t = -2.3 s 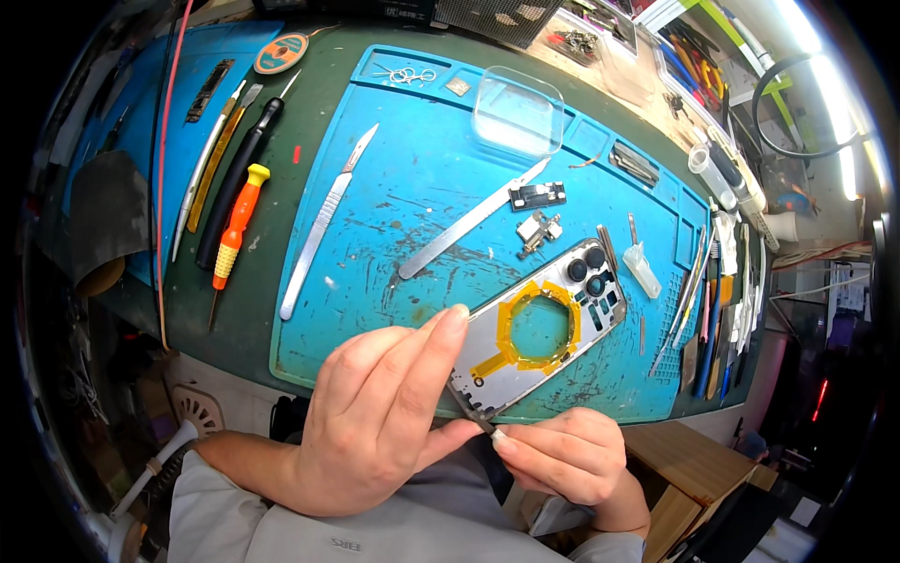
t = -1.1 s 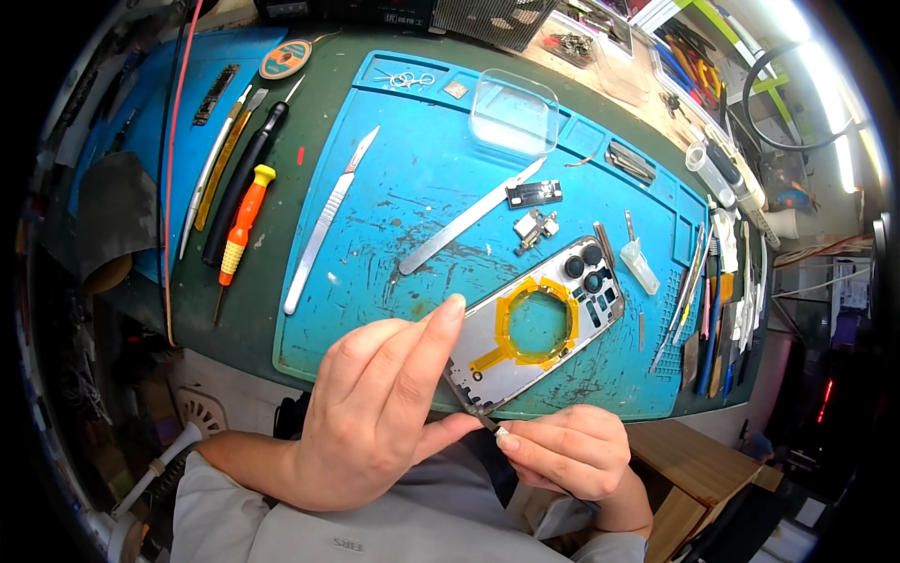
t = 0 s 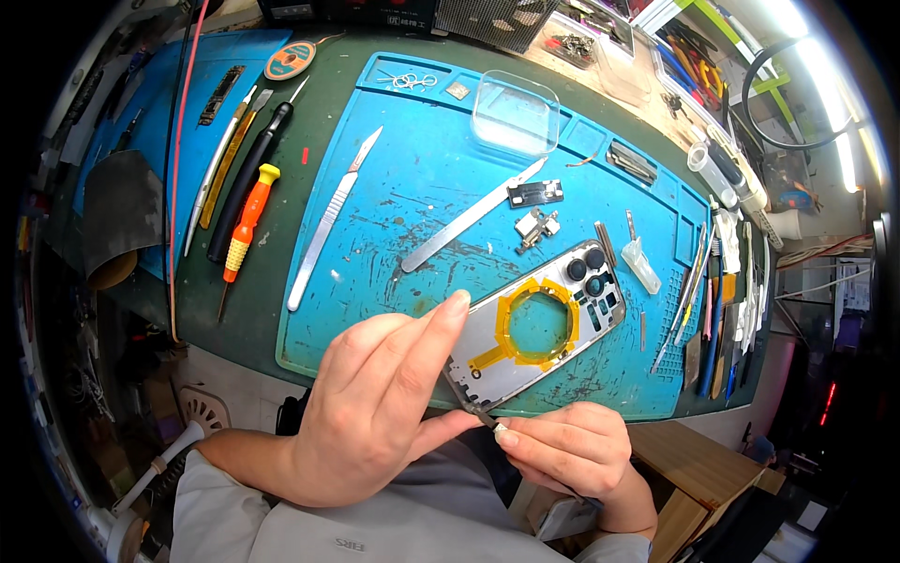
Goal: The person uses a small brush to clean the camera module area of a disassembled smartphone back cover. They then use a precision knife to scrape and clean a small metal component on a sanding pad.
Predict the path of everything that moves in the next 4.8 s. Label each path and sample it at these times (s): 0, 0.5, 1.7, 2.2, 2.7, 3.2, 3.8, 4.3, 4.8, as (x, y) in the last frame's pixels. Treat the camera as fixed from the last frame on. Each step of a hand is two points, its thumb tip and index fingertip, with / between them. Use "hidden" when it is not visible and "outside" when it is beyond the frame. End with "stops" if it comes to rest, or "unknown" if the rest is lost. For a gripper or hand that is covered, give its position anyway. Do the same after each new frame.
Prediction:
phone back housing with yellow ring: (536, 328) (535, 329) (535, 328) (536, 327) (535, 326) (548, 332) (345, 170) (321, 175) (321, 175)
black-handled precision knife: (534, 459) (532, 460) (532, 460) (537, 459) (555, 462) (622, 485) (606, 437) (605, 441) (629, 461)
dark sandpaper sheet: (124, 214) (124, 214) (124, 214) (124, 214) (124, 214) (124, 214) (124, 214) (123, 201) (457, 351)
left hand: (453, 418)/(461, 302) (451, 423)/(461, 298) (464, 426)/(455, 296) (464, 424)/(456, 297) (475, 451)/(497, 370) (509, 413)/(487, 308) (359, 228)/(302, 120) (109, 234)/(122, 185) (483, 385)/(519, 367)
right hand: (508, 439)/(497, 432) (517, 446)/(496, 433) (518, 439)/(496, 433) (521, 442)/(501, 433) (538, 455)/(516, 442) (630, 480)/(601, 457) (616, 425)/(600, 399) (589, 435)/(607, 394) (617, 448)/(636, 417)

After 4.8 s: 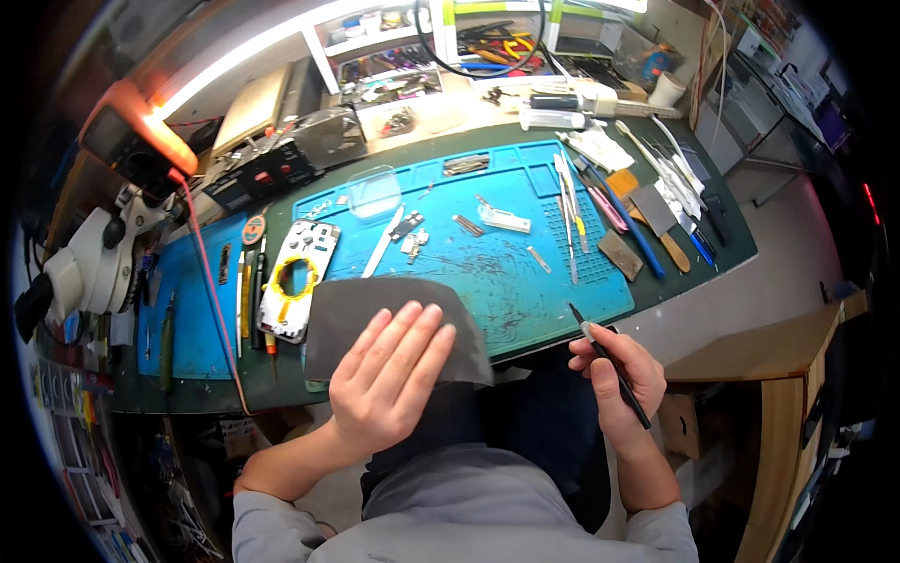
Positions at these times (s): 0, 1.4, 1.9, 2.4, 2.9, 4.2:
black-handled precision knife: (610, 365) (549, 375) stops
dark sandpaper sheet: (394, 332) (411, 348) stops
left hand: (429, 351)/(443, 328) (499, 385)/(484, 340) (496, 379)/(484, 338) unknown
right hand: (590, 360)/(586, 325) (540, 371)/(523, 346) stops

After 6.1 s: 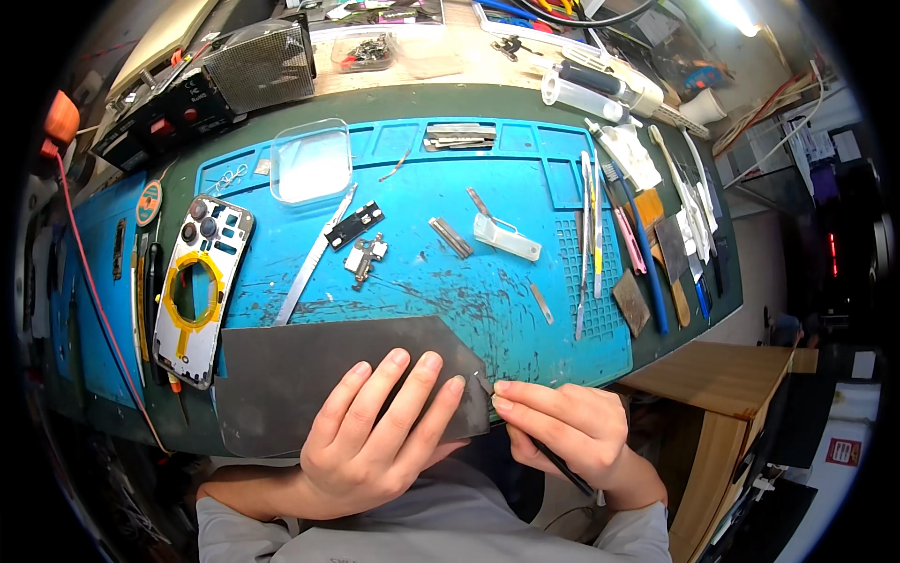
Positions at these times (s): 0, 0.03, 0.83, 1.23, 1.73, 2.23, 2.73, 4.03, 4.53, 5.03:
black-handled precision knife: (532, 435) (531, 435) (534, 440) (534, 440) (533, 439) (534, 441) (533, 436) (690, 310) (655, 359) (548, 399)
dark sandpaper sheet: (352, 386) (352, 386) (353, 386) (352, 386) (352, 386) (353, 386) (352, 387) (332, 441) (135, 458) (373, 382)
small gray metal plate: (671, 246) (671, 246) (671, 246) (671, 246) (671, 246) (671, 246) (671, 246) (671, 246) (640, 298) (466, 363)
right hand: (519, 418)/(502, 401) (518, 418)/(501, 402) (517, 419)/(502, 404) (517, 421)/(502, 406) (516, 418)/(501, 403) (516, 418)/(502, 403) (516, 419)/(501, 404) (664, 283)/(688, 261) (643, 319)/(646, 296) (489, 421)/(505, 386)

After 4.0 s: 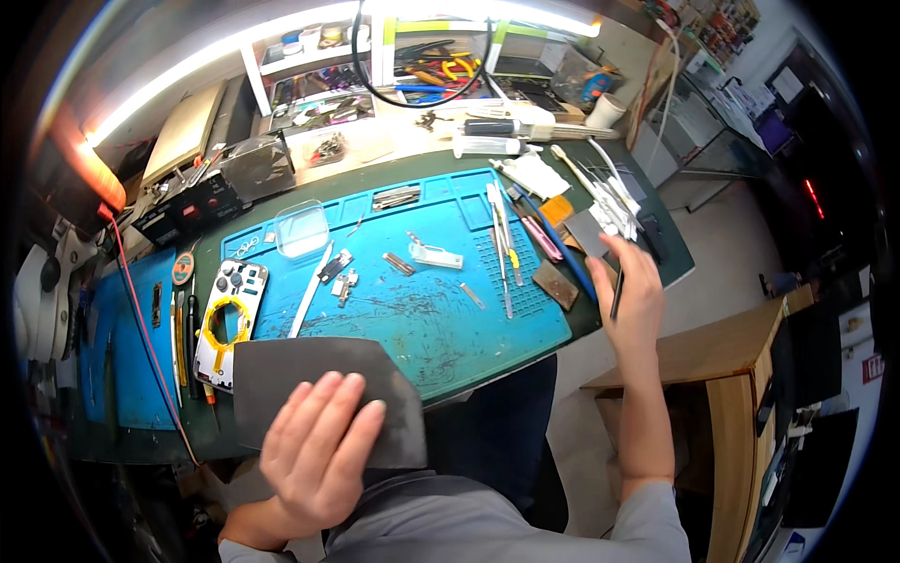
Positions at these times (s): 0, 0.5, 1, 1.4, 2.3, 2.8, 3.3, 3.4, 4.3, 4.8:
black-handled precision knife: (620, 279) (582, 318) (497, 368) (498, 386) (491, 403) stops
dark sandpaper sheet: (329, 403) (186, 398) (361, 374) (362, 371) (365, 380) stops
small gray metal plate: (586, 231) (553, 276) (426, 350) stops
left hand: (358, 428)/(366, 403) (199, 462)/(182, 405) (390, 394)/(400, 366) (428, 419)/(410, 369) (441, 426)/(416, 380) (439, 424)/(417, 380) unknown
right hand: (590, 265)/(603, 240) (562, 290)/(553, 270) (456, 397)/(457, 361) (473, 399)/(460, 358) (478, 409)/(457, 380) (474, 408)/(457, 382) (476, 402)/(457, 380) stops

